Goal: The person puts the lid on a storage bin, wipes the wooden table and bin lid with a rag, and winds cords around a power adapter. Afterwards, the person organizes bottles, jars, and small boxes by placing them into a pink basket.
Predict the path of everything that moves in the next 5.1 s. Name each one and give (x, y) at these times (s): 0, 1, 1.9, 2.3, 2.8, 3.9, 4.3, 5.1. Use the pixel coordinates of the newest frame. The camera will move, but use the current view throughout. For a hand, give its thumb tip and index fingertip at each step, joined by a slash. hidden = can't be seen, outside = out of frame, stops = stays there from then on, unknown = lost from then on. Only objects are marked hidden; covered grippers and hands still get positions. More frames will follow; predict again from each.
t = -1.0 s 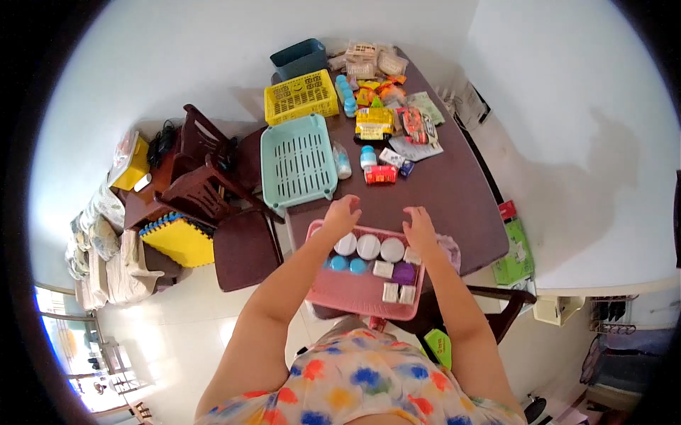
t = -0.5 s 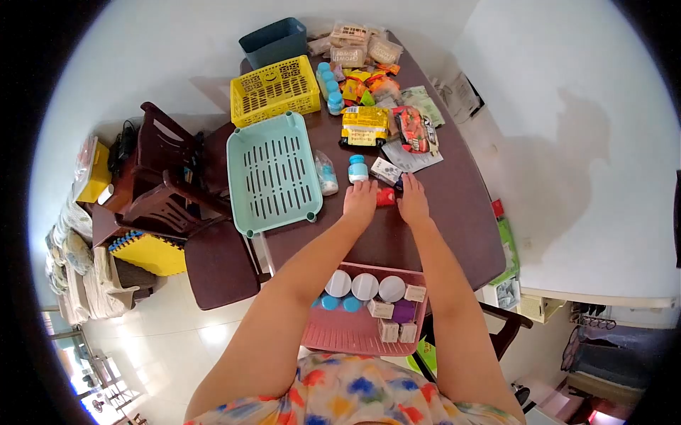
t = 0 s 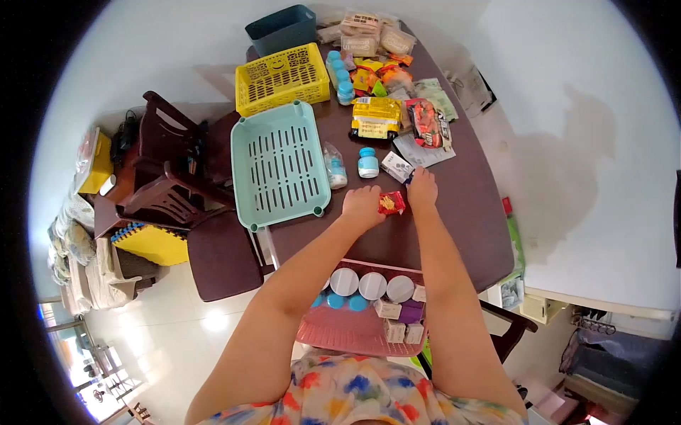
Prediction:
small red box: (389, 203) (351, 341) (344, 344) (341, 341) (365, 336) (362, 332) stops
white and blue box: (400, 168) (412, 303) (384, 315) (387, 331) (380, 335) stops
left hand: (381, 217)/(376, 194) (350, 345)/(333, 320) (345, 347)/(335, 322) (341, 346)/(332, 319) (358, 340)/(367, 324) (337, 316)/(334, 298) (312, 240)/(310, 207) (341, 187)/(345, 164)
right hand: (408, 187)/(417, 171) (425, 327)/(423, 309) (380, 318)/(398, 291) (383, 347)/(393, 327) (384, 346)/(381, 333) (393, 318)/(400, 305) (351, 260)/(361, 242) (360, 178)/(364, 155)

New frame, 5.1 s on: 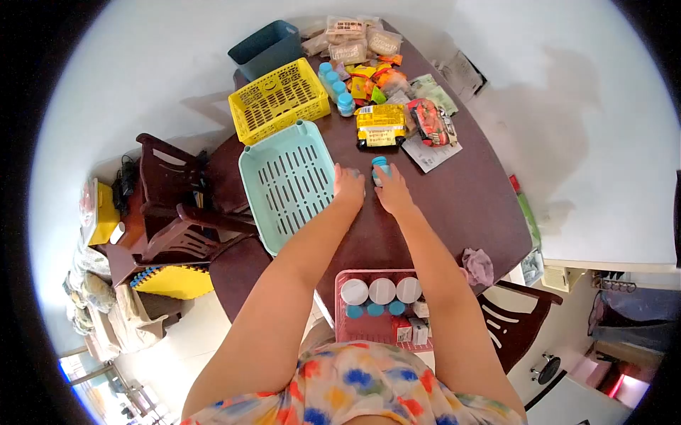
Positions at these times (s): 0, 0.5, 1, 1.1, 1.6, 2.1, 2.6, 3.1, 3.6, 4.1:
plastic-wrapped bottle with blue cap: (356, 178) (363, 196) (333, 290) (337, 307) (356, 342) (364, 337) (365, 331) (359, 334) stops
white bottle with blue cap: (380, 170) (382, 179) (412, 280) (409, 309) (381, 340) (380, 335) stops
left hand: (360, 199)/(359, 176) (377, 209)/(361, 182) (319, 287)/(326, 270) (323, 308)/(322, 284) (356, 350)/(358, 333) (360, 345)/(370, 335) (360, 339)/(368, 331) (347, 347)/(352, 341) (338, 338)/(341, 331) (360, 269)/(365, 257)
right hand: (378, 188)/(377, 166) (381, 189)/(387, 162) (410, 291)/(415, 267) (413, 315)/(416, 294) (375, 354)/(390, 339) (383, 346)/(383, 337) (381, 341)/(382, 331) (378, 346)/(379, 339) (366, 338)/(367, 331) (373, 291)/(380, 281)

